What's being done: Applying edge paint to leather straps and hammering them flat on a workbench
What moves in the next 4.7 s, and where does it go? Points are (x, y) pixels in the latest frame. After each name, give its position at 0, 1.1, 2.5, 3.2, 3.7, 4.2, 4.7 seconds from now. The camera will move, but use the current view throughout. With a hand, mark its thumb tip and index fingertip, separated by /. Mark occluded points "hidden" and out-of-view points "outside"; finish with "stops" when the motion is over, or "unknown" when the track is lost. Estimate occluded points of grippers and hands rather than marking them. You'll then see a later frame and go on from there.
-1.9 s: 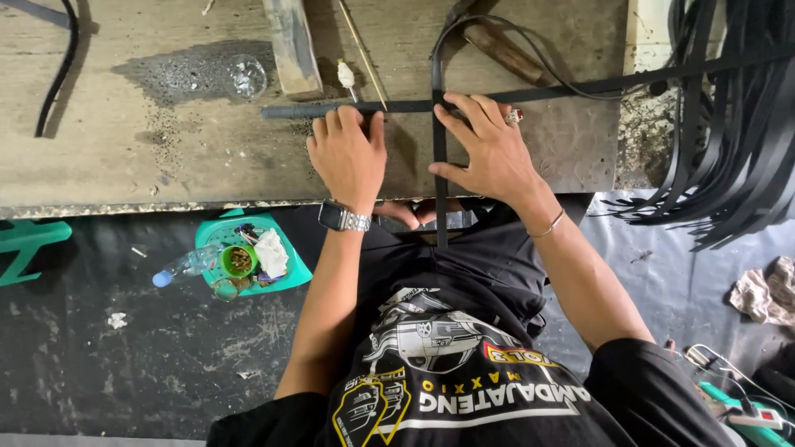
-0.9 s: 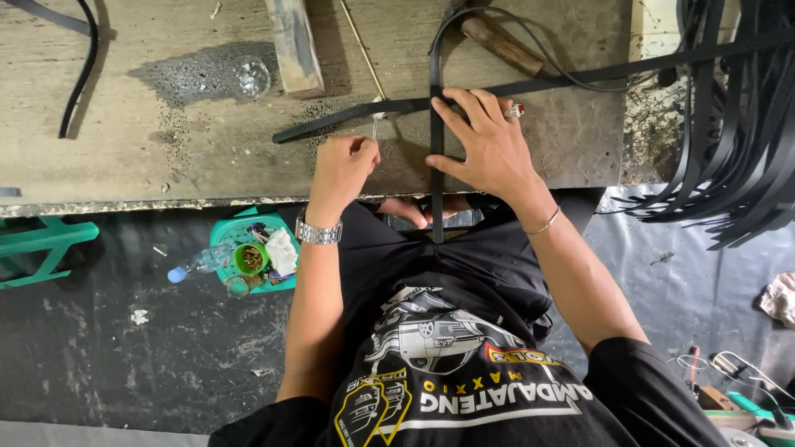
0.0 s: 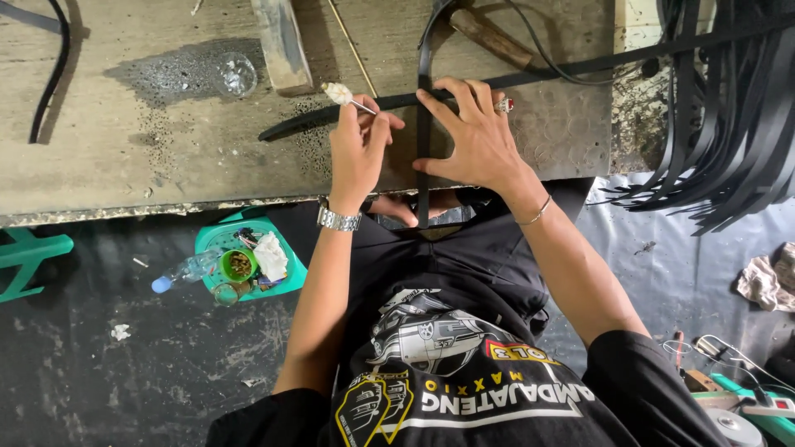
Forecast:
metal punch with white wrapped top: (345, 98) (357, 107) (363, 103) (416, 110) (412, 110) (415, 112) (418, 118)
left hand: (383, 114)/(380, 116) (373, 105)/(374, 85) (367, 105)/(370, 90) (421, 113)/(425, 96) (420, 111)/(416, 99) (422, 115)/(418, 102) (422, 122)/(422, 105)
right hand: (415, 169)/(420, 95) (410, 178)/(421, 100) (431, 181)/(424, 108) (431, 174)/(425, 95) stops

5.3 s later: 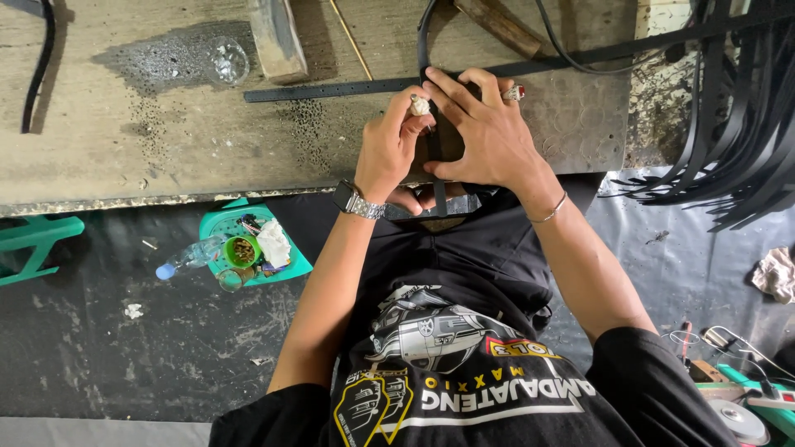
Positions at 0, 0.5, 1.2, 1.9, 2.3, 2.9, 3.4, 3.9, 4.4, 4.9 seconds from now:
metal punch with white wrapped top: (421, 109) (426, 107) (427, 107) (435, 116) (438, 122) (437, 124) (437, 126) (411, 109) (412, 97) (417, 100)
claw hammer with wooden handle: (496, 22) (482, 11) (495, 56) (508, 102) (498, 111) (536, 124) (521, 36) (523, 44) stops
left hand: (424, 115)/(426, 95) (424, 113)/(426, 97) (428, 112)/(427, 93) (439, 121)/(439, 103) (440, 126)/(442, 110) (441, 130)/(442, 115) (444, 134)/(440, 116) (417, 114)/(417, 99) (412, 101)/(416, 84) (421, 101)/(421, 87)
right hand: (434, 165)/(426, 84) (483, 44)/(494, 14) unknown

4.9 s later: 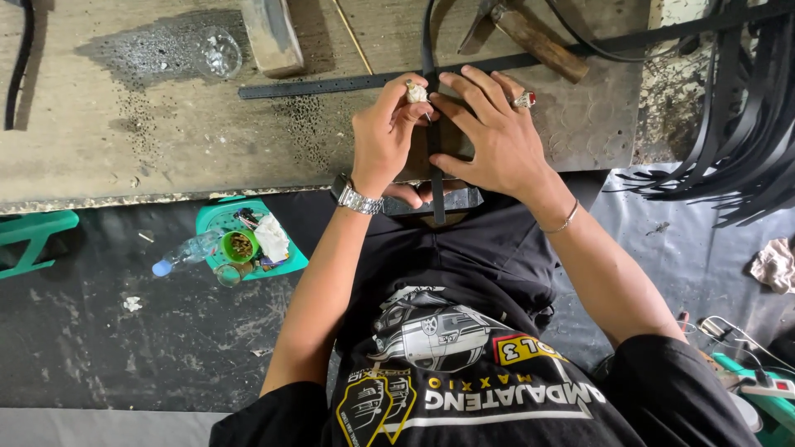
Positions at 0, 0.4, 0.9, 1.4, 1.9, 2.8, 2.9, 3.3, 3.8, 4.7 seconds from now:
metal punch with white wrapped top: (419, 98) (424, 101) (433, 109) (436, 116) (439, 106) (400, 93) (402, 91) (414, 82) (416, 81) (432, 94)
claw hammer with wooden handle: (532, 40) (532, 40) (522, 19) (489, 118) (519, 75) (521, 46) stops
long black leather strap: (426, 30) (427, 26) (425, 25) (425, 25) (425, 25) (427, 33) (427, 33) (426, 27) (427, 23) (428, 11)
left hand: (422, 100)/(422, 85) (428, 107)/(430, 93) (433, 115)/(436, 102) (441, 122)/(446, 101) (441, 122)/(438, 100) (404, 95)/(406, 81) (405, 93)/(406, 76) (415, 85)/(418, 69) (418, 84)/(419, 67) (429, 100)/(436, 84)
right hand: (432, 154)/(438, 99) (438, 151)/(442, 102) (523, 38)/(548, 21) (492, 153)/(509, 123) (513, 100)/(534, 87) (427, 152)/(436, 101) (428, 154)/(437, 102) (429, 152)/(438, 91) (430, 151)/(439, 89) (461, 115)/(468, 74)

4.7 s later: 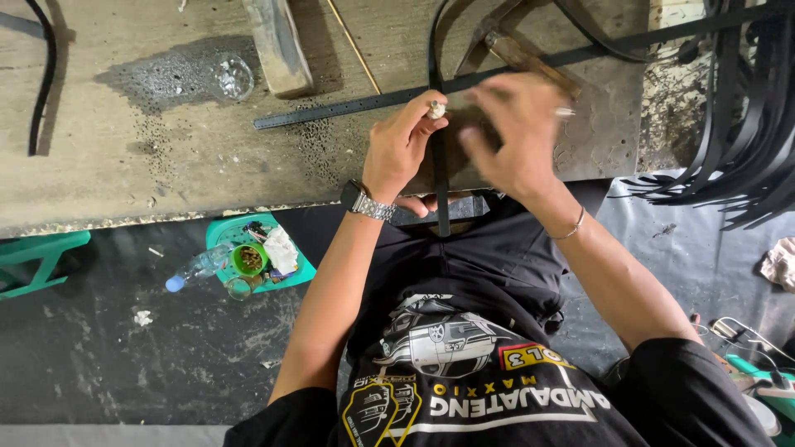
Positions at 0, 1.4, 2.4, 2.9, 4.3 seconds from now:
metal punch with white wrapped top: (436, 112) (437, 114) (380, 92) (382, 93) (397, 99)
long black leather strap: (432, 45) (432, 45) (437, 25) (432, 53) (420, 50)
left hand: (434, 118)/(440, 103) (435, 118)/(443, 103) (375, 90)/(377, 77) (376, 92)/(382, 79) (401, 106)/(401, 92)
right hand: (466, 131)/(471, 92) (516, 86)/(540, 63) (427, 141)/(440, 91) (432, 169)/(435, 130) (437, 113)/(423, 80)

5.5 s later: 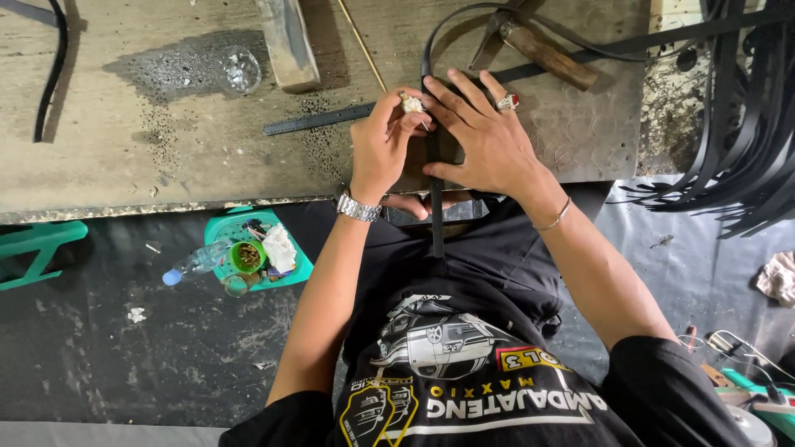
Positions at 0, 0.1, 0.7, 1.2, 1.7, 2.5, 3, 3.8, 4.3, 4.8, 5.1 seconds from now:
metal punch with white wrapped top: (414, 108) (414, 109) (427, 120) (429, 118) (430, 127) (432, 124) (361, 99) (411, 111) (418, 117) (422, 122) (428, 124)
claw hammer with wooden handle: (538, 51) (538, 51) (538, 51) (527, 34) (476, 144) (524, 61) (539, 73) (539, 73) (539, 73) (533, 61) (502, 107)
long black leather strap: (426, 57) (426, 58) (427, 62) (427, 62) (427, 62) (427, 62) (424, 60) (421, 71) stops
left hand: (418, 113)/(419, 96) (419, 112)/(421, 96) (426, 124)/(431, 112) (428, 125)/(434, 110) (430, 132)/(435, 113) (434, 129)/(438, 116) (363, 96)/(370, 85) (415, 116)/(416, 102) (416, 120)/(424, 106) (429, 129)/(433, 116) (428, 131)/(434, 117)
right hand: (423, 167)/(424, 96) (423, 168)/(426, 97) (470, 109)/(468, 74) (526, 51)/(550, 39) (478, 169)/(496, 141) (521, 84)/(528, 48) (424, 155)/(428, 112) (425, 172)/(430, 121) (426, 174)/(432, 120) (537, 82)/(556, 61) (495, 141)/(517, 127)

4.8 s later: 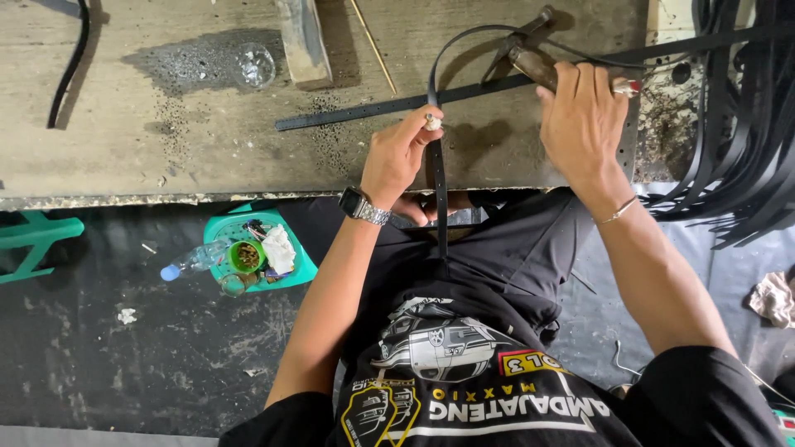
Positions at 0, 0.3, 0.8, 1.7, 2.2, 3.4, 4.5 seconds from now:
metal punch with white wrapped top: (432, 123) (438, 125) (433, 131) (374, 99) (394, 101) (415, 113) (428, 120)
claw hammer with wooden handle: (539, 70) (511, 107) (480, 130) (547, 77) (547, 77) (547, 77) (534, 71)
left hand: (438, 129)/(443, 117) (438, 132)/(444, 118) (441, 131)/(443, 126) (366, 95)/(373, 82) (390, 98)/(394, 85) (414, 114)/(420, 102) (430, 125)/(435, 111)
right hand: (542, 91)/(560, 71) (503, 141)/(523, 130) (494, 161)/(521, 153) (426, 156)/(431, 116) (427, 172)/(428, 114) (425, 174)/(428, 122) (533, 85)/(555, 78)

